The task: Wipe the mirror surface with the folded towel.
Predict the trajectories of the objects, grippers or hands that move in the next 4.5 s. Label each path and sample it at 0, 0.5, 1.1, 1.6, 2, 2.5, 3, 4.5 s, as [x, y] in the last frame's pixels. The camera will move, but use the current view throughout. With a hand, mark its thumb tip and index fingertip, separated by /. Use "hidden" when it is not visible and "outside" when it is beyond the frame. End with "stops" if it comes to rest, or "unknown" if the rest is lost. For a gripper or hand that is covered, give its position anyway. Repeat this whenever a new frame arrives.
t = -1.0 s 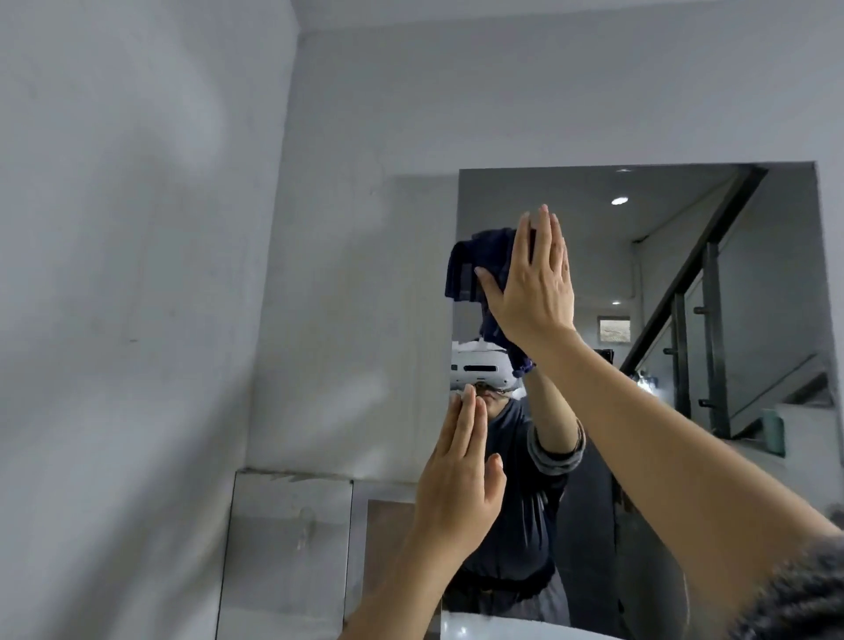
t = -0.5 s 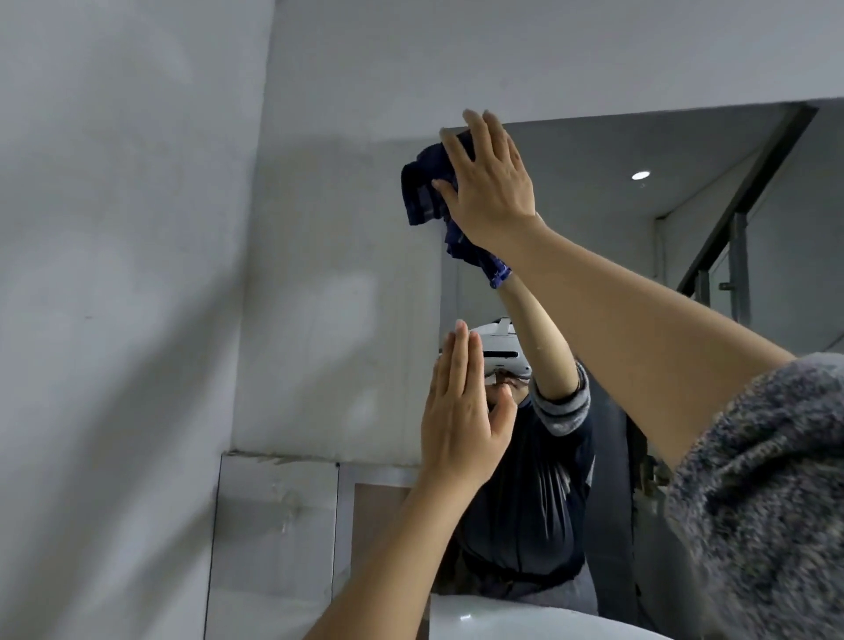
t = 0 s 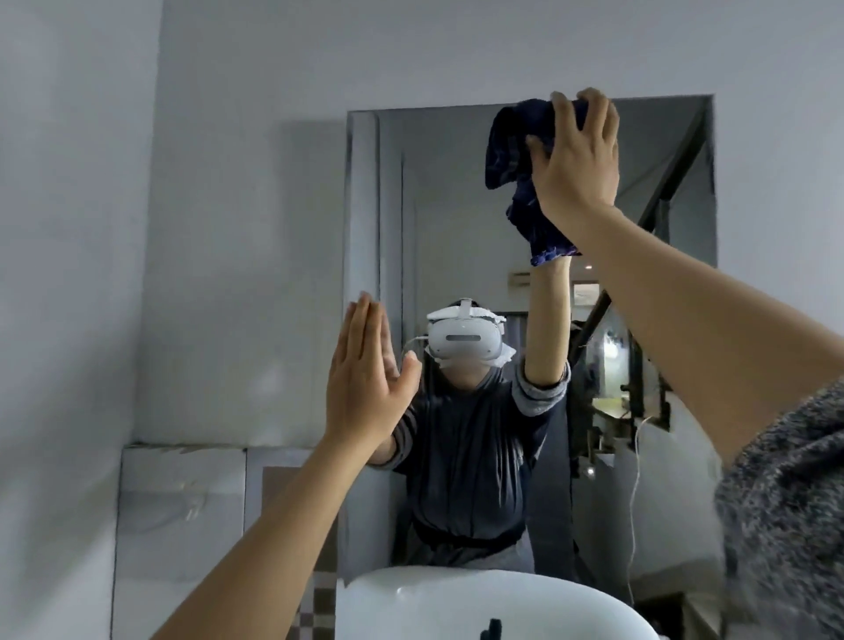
dark blue plaid towel: [534, 161] [653, 196] [424, 258] [451, 292] [651, 349] [488, 384] [396, 426] [412, 545]
left hand: [409, 348]/[375, 302] [410, 349]/[372, 301] [400, 415]/[364, 356] [400, 427]/[361, 370] [403, 427]/[362, 370] [392, 486]/[350, 430] [383, 509]/[348, 456] [362, 480]/[350, 422]
right hand: [535, 133]/[559, 97] [671, 168]/[708, 141] [420, 248]/[446, 210] [451, 290]/[458, 249] [650, 325]/[680, 294] [483, 379]/[518, 354] [395, 432]/[386, 395] [415, 546]/[439, 509]

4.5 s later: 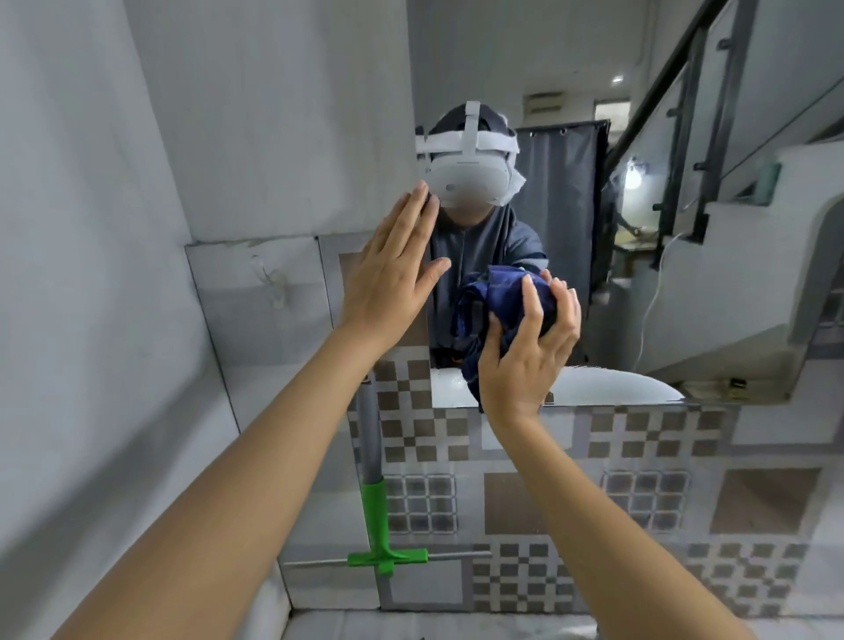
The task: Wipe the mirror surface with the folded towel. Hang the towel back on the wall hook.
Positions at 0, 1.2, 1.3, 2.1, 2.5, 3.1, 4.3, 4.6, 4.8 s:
dark blue plaid towel: [501, 314] [756, 356] [738, 377] [474, 413] [488, 442] [515, 482] [301, 459] [279, 460] [272, 447]
left hand: [446, 257]/[429, 193] [472, 293]/[430, 254] [472, 295]/[432, 254] [448, 340]/[438, 291] [478, 417]/[478, 386] [462, 431]/[464, 411] [250, 415]/[257, 379] [235, 375]/[252, 342] [227, 371]/[236, 334]
right hand: [503, 316]/[531, 278] [760, 346]/[800, 315] [757, 368]/[800, 358] [478, 415]/[484, 379] [499, 434]/[493, 390] [522, 463]/[534, 419] [308, 397]/[293, 377] [277, 399]/[281, 375] [289, 374]/[280, 357]

